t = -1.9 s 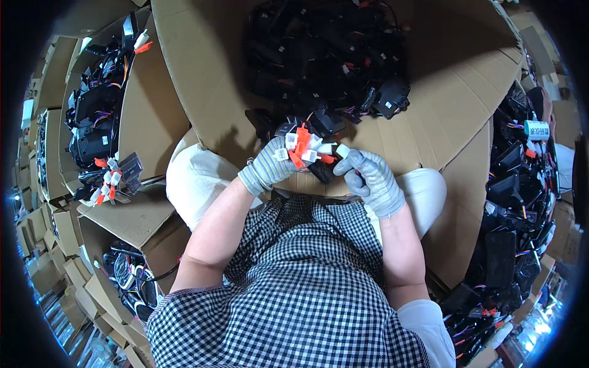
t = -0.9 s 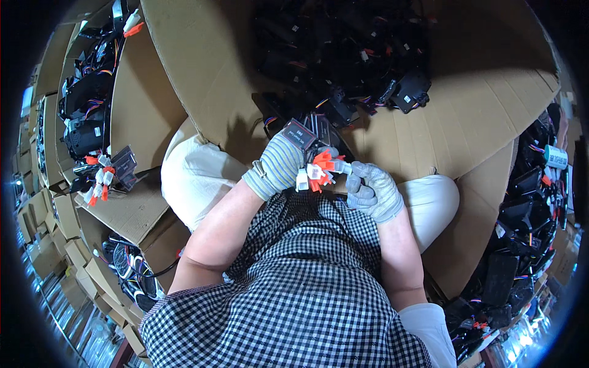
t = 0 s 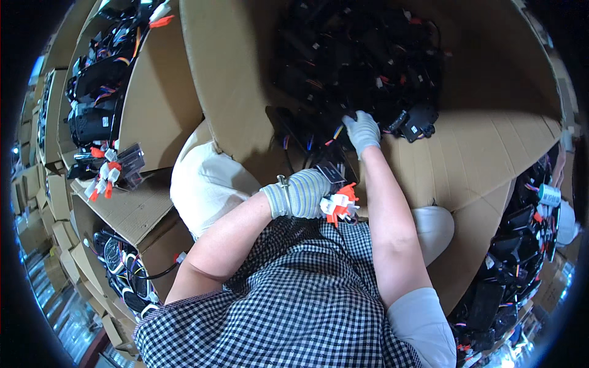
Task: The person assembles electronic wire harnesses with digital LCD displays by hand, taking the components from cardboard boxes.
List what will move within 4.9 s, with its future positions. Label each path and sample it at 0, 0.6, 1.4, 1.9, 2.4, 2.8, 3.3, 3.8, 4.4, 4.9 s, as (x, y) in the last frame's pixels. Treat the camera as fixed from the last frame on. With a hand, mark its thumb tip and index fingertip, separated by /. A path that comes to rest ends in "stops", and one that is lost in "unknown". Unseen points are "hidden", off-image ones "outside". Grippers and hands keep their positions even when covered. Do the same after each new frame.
white test plug with coloured wires: hidden hidden hidden (343, 237) (343, 234) (337, 201) (329, 178) (341, 183) (325, 202) (321, 206)
bunch of black LCD displays with wire harnesses: (327, 170) (334, 185) (263, 231) (85, 59) (93, 102) (112, 120) stops
left hand: (321, 207)/(313, 200) (312, 221)/(308, 213) (291, 193)/(317, 171) unknown
right hand: (345, 117)/(356, 115) (388, 157)/(380, 142) (358, 261)/(354, 250) (351, 260)/(340, 258) (339, 247)/(327, 240) (342, 207)/(333, 206) (331, 175)/(331, 189) (344, 184)/(341, 192) (330, 204)/(333, 209) (326, 216)/(327, 214)

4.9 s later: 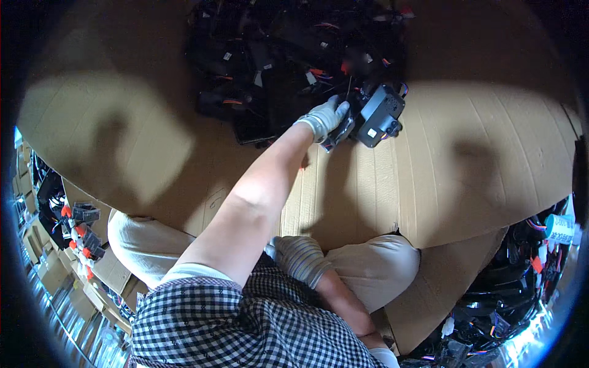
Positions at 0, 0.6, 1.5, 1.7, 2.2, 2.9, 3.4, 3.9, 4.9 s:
white test plug with coloured wires: (264, 243) (264, 245) (283, 292) (278, 287) (270, 279) (272, 297) (278, 283) (264, 279) (260, 267)
bunch of black LCD displays with wire harnesses: (339, 131) (283, 189) (244, 259) (239, 255) (243, 235) (228, 251) (233, 234) (239, 218) (245, 213)
left hand: (344, 103)/(335, 96) (281, 204)/(288, 191) (266, 291)/(275, 272) (259, 288)/(267, 276) (258, 279)/(267, 263) (244, 290)/(257, 259) (258, 277)/(260, 268) (253, 269)/(252, 260) (254, 275)/(248, 266)
right hand: (273, 250)/(277, 246) (271, 249)/(275, 248) (286, 299)/(288, 292) (281, 294)/(287, 286) (274, 283)/(275, 281) (275, 304)/(272, 295) (279, 292)/(279, 290) (274, 283)/(281, 277) (263, 267)/(269, 261)

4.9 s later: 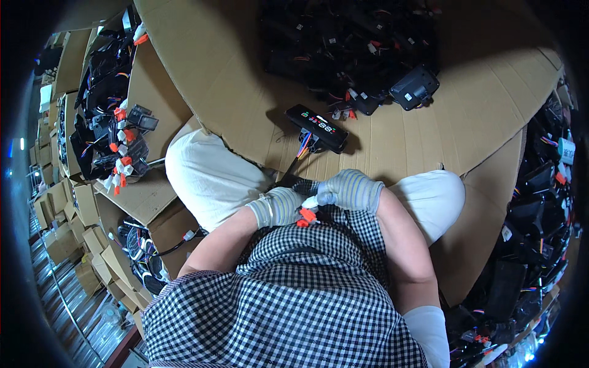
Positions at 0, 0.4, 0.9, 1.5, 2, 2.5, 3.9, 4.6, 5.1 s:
white test plug with coloured wires: (316, 201) (366, 96) (342, 98) (346, 192) (364, 171) (361, 131) hidden (380, 169) (354, 175)
bunch of black LCD displays with wire harnesses: (304, 152) (277, 108) (305, 112) (323, 149) (324, 140) (317, 153) (335, 151) (163, 240) (36, 119)
left hand: (305, 216)/(298, 208) (285, 97)/(292, 94) (316, 125)/(321, 114) (346, 174)/(356, 168) (340, 153)/(342, 153) (322, 194)/(331, 185) (341, 185)/(337, 183) (100, 147)/(136, 149) unknown
right hand: (320, 199)/(324, 197) (365, 99)/(366, 95) (343, 107)/(343, 105) (349, 195)/(350, 182) (371, 180)/(374, 169) (359, 148)/(359, 135) (387, 133)/(381, 123) (373, 179)/(363, 179) (359, 192)/(353, 189)

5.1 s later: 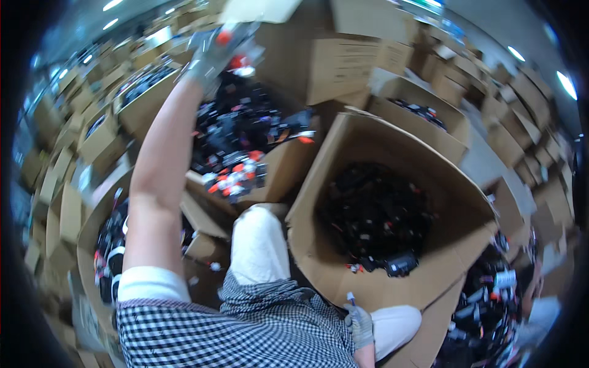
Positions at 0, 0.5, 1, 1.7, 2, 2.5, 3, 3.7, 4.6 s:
white test plug with coloured wires: (351, 297) (339, 290) (368, 273) (365, 275) (363, 278) (380, 266) (371, 285) (334, 303) (322, 311)
bunch of black LCD displays with wire harnesses: (235, 78) (226, 140) (238, 143) stops
bunch of black LCD displays with wire harnesses: hidden hidden hidden (345, 238) (334, 249) (348, 259) (340, 268) (333, 278) (329, 280)
left hand: (234, 38)/(235, 43) (213, 150)/(216, 130) (322, 188)/(341, 177) (352, 261)/(358, 249) (345, 265)/(344, 261) (338, 277)/(341, 269) (335, 281)/(341, 276) (320, 302)/(327, 293) (308, 311)/(315, 304)
right hand: (351, 307)/(344, 308) (341, 299)/(334, 298) (370, 277)/(364, 278) (369, 276)/(363, 280) (368, 278)/(362, 283) (383, 267)/(377, 272) (370, 287)/(360, 287) (341, 305)/(339, 307) (323, 310)/(322, 311)

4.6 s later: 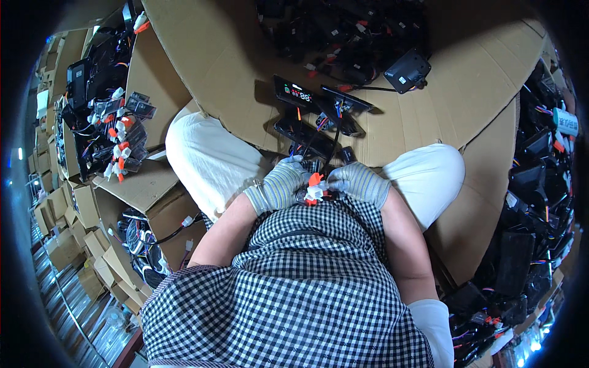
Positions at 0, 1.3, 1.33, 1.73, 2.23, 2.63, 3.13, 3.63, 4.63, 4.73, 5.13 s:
white test plug with coloured wires: (327, 186) (345, 148) (344, 146) (367, 151) (342, 177) (339, 188) (340, 197) (346, 151) (394, 127) (404, 127) (402, 125)
bunch of black LCD displays with wire harnesses: (317, 140) (315, 136) (318, 136) (319, 143) (319, 139) (321, 140) (322, 145) (316, 128) (303, 119) (301, 118) (295, 117)
left hand: (308, 197)/(314, 181) (320, 163)/(319, 141) (322, 166)/(323, 143) (330, 178)/(334, 165) (321, 183)/(322, 168) (313, 196)/(316, 186) (322, 207)/(312, 203) (323, 158)/(328, 156) (294, 117)/(303, 115) (286, 114)/(295, 111) (265, 109)/(278, 105)
right hand: (326, 186)/(329, 183) (349, 155)/(343, 154) (348, 153)/(342, 152) (367, 157)/(359, 164) (339, 185)/(342, 184) (333, 194)/(324, 190) (328, 201)/(326, 202) (357, 150)/(352, 158) (398, 132)/(386, 136) (405, 130)/(393, 133) (402, 128)/(395, 128)

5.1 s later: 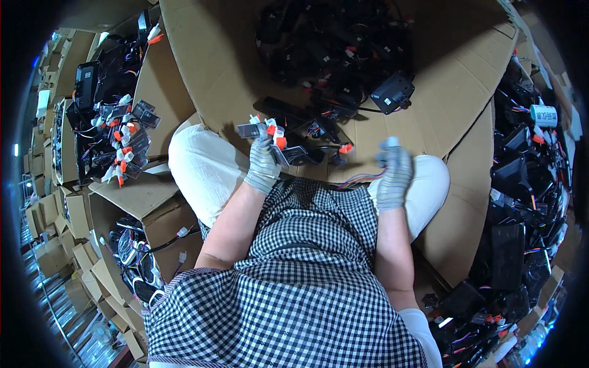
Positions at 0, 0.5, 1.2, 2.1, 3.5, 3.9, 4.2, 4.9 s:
white test plug with coloured wires: (392, 143) (362, 147) (365, 151) (354, 168) (337, 164) (325, 182) (322, 191) (319, 192)
bunch of black LCD displays with wire harnesses: (293, 136) (313, 138) (307, 141) (308, 143) stops
left hand: (265, 128)/(277, 124) (320, 182)/(321, 161) (321, 176)/(323, 160) (311, 177)/(313, 168) (319, 184)/(311, 178) (314, 191)/(299, 186) (306, 198)/(293, 192) (307, 203)/(292, 195)
right hand: (392, 145)/(385, 146) (370, 154)/(356, 151) (368, 156)/(360, 159) (364, 165)/(358, 174) (346, 162)/(340, 170) (335, 183)/(336, 179) (329, 191)/(333, 188) (327, 192)/(328, 191)

